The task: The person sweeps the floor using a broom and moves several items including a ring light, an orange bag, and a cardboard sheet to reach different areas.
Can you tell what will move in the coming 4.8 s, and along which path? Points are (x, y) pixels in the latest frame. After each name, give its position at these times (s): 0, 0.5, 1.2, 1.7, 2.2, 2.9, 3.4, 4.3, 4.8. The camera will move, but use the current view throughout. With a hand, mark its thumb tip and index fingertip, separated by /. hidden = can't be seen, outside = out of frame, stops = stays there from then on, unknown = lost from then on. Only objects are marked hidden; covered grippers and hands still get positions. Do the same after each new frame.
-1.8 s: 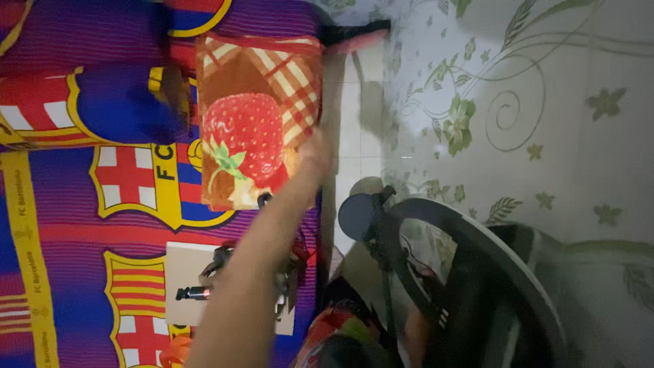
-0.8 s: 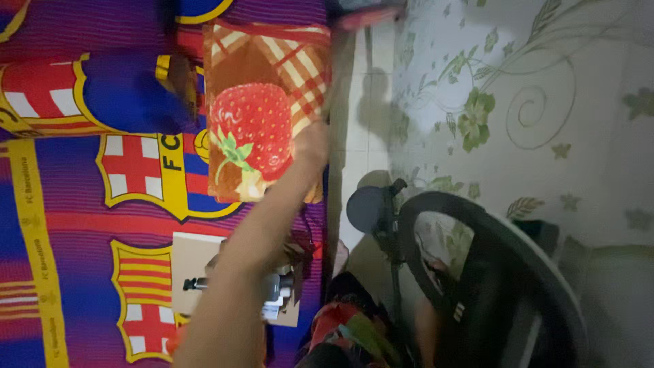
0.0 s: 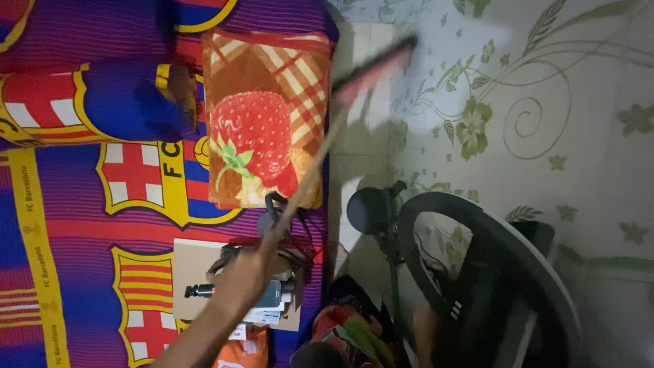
broom with wooden handle and pink head: (298, 196) (314, 171) (314, 180) (291, 255) (321, 137) (270, 253) (312, 169) (274, 235) (273, 244)
black ring light with round-base stand: (460, 268) (454, 269) (458, 272) (482, 271) (495, 264) (501, 251) (503, 251) (440, 89) (434, 66)
left hand: (270, 257)/(272, 225) (300, 204)/(298, 205) (305, 218)/(300, 199) (257, 311)/(264, 282) (317, 169)/(316, 163) (247, 308)/(249, 272) (305, 197)/(303, 174) (267, 242)/(266, 241) (263, 263)/(265, 250)
right hand: (422, 300)/(423, 300) (422, 302)/(424, 302) (426, 300)/(429, 300) (443, 299)/(446, 297) (458, 281)/(462, 278) (469, 288)/(475, 285) (471, 279)/(473, 273) (444, 103)/(445, 101) (442, 75)/(449, 76)

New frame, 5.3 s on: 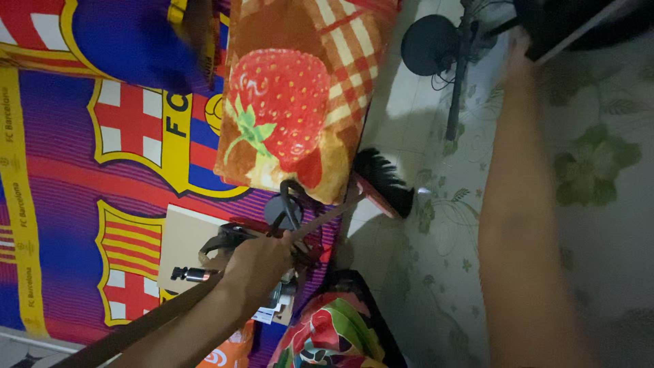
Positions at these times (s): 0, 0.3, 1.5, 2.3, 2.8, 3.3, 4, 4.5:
broom with wooden handle and pink head: (291, 237) (291, 241) (300, 285) (307, 237) (260, 311) (316, 208) (225, 348) (282, 304)
black ring light with round-base stand: (496, 26) (461, 33) hidden hidden hidden hidden hidden hidden
left hand: (277, 253)/(282, 235) (277, 259)/(285, 237) (294, 294)/(291, 289) (298, 265)/(296, 246) (228, 341)/(238, 316) (326, 219)/(316, 200) (205, 364)/(210, 350) (277, 320)/(273, 307)
right hand: (526, 29)/(535, 29) (528, 40)/(542, 27) (425, 334)/(426, 308) (426, 336)/(427, 311) (423, 347)/(424, 316) (430, 357)/(433, 328) outside outside

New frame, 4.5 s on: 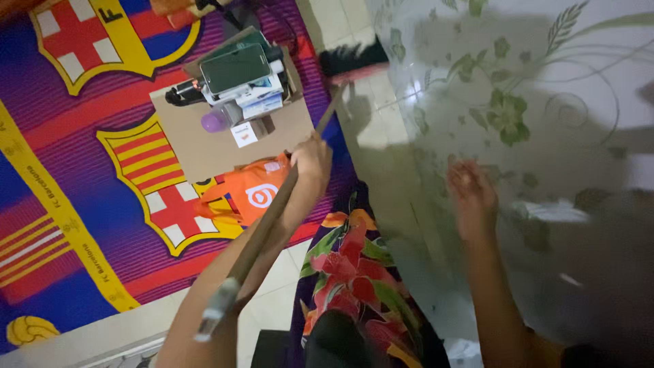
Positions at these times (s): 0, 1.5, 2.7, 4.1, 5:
broom with wooden handle and pink head: (317, 138) (324, 191) (328, 234) (292, 224) (293, 245)
left hand: (318, 153)/(311, 147) (320, 203)/(317, 192) (330, 238)/(331, 234) (281, 230)/(294, 220) (285, 250)/(298, 238)
right hand: (465, 180)/(461, 168) (455, 169)/(449, 158) (484, 200)/(480, 185) (492, 205)/(486, 190) (494, 210)/(485, 197)

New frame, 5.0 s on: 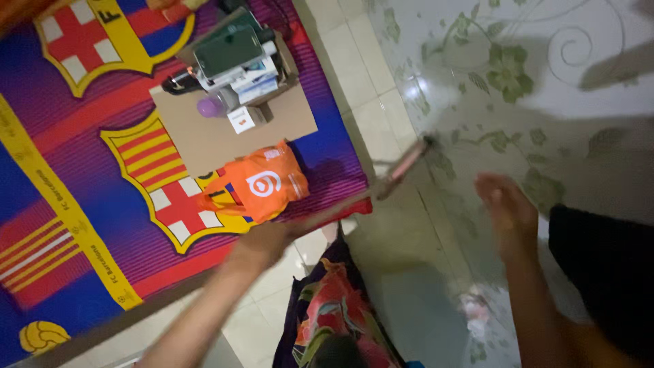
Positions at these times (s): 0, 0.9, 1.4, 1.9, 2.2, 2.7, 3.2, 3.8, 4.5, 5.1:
broom with wooden handle and pink head: (294, 231) (313, 190) (302, 239) (265, 183) (230, 168) (207, 56) outside (301, 67) (331, 234) (202, 5)
left hand: (286, 236)/(299, 225) (313, 200)/(309, 199) (293, 250)/(298, 244) (247, 202)/(255, 194) (214, 184)/(238, 152) (189, 77)/(201, 52) outside (304, 73)/(302, 70) (338, 243)/(332, 243) (193, 21)/(200, 10)
right hand: (495, 188)/(488, 176) (489, 184)/(483, 172) (494, 193)/(483, 187) (511, 193)/(506, 181) (455, 153)/(449, 136) (395, 16)/(383, 3) outside outside (463, 72)/(453, 66) (446, 41)/(438, 35)

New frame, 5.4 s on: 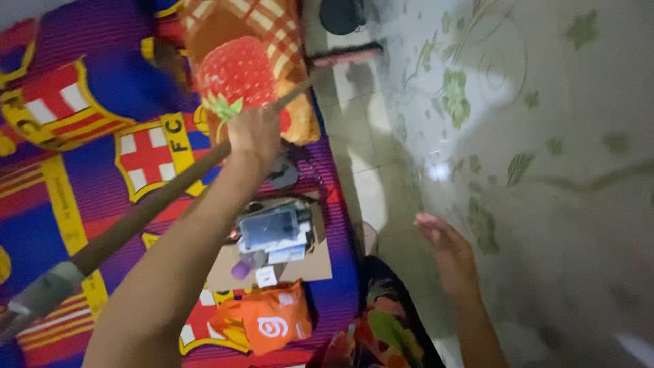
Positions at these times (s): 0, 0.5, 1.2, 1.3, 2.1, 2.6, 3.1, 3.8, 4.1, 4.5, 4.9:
broom with wooden handle and pink head: (261, 118) (295, 146) (330, 333) outside (241, 200) (300, 110) (319, 224) outside (244, 361) (285, 168) (307, 160)
left hand: (268, 122)/(266, 122) (298, 155)/(297, 150) (339, 342)/(338, 340) outside (237, 210)/(243, 199) (307, 115)/(300, 109) (323, 230)/(318, 216) outside outside/(252, 354) (282, 177)/(283, 169) (313, 168)/(303, 152)
right hand: (435, 232)/(427, 219) (440, 228)/(433, 217) (464, 289)/(453, 270) (465, 295)/(456, 277) (437, 247)/(426, 233) (429, 220)/(422, 212) (451, 238)/(444, 226) (468, 347)/(462, 326) (476, 334)/(467, 315) (451, 276)/(441, 262) (445, 246)/(439, 235)

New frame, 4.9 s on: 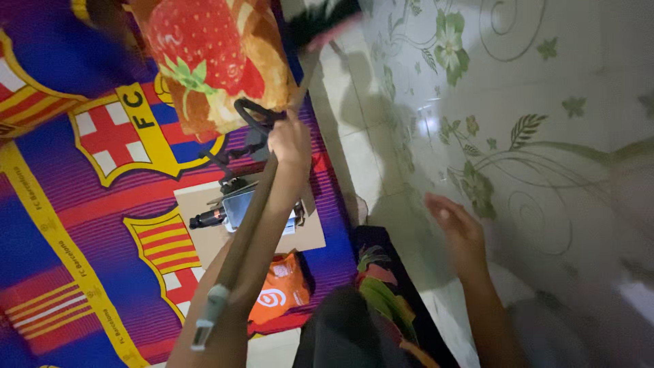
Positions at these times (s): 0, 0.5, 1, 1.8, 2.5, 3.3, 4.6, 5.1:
broom with wooden handle and pink head: (290, 121) (319, 241) (315, 360) outside (293, 300) (283, 290) stops
small white box: (257, 238) (257, 238) (257, 238) (257, 238) (257, 238) (257, 238) (262, 230) (239, 238)
left hand: (297, 129)/(285, 111) (323, 251)/(318, 235) (320, 363)/(317, 357) outside (308, 295)/(306, 291) (255, 230)/(261, 224) (296, 234)/(284, 238) (285, 237)/(277, 236)
right hand: (441, 210)/(434, 198) (450, 242)/(442, 228) (463, 303)/(456, 286) (467, 321)/(462, 301) (398, 273)/(400, 252) (328, 156)/(328, 151) (287, 161)/(287, 157) (287, 161)/(289, 156)

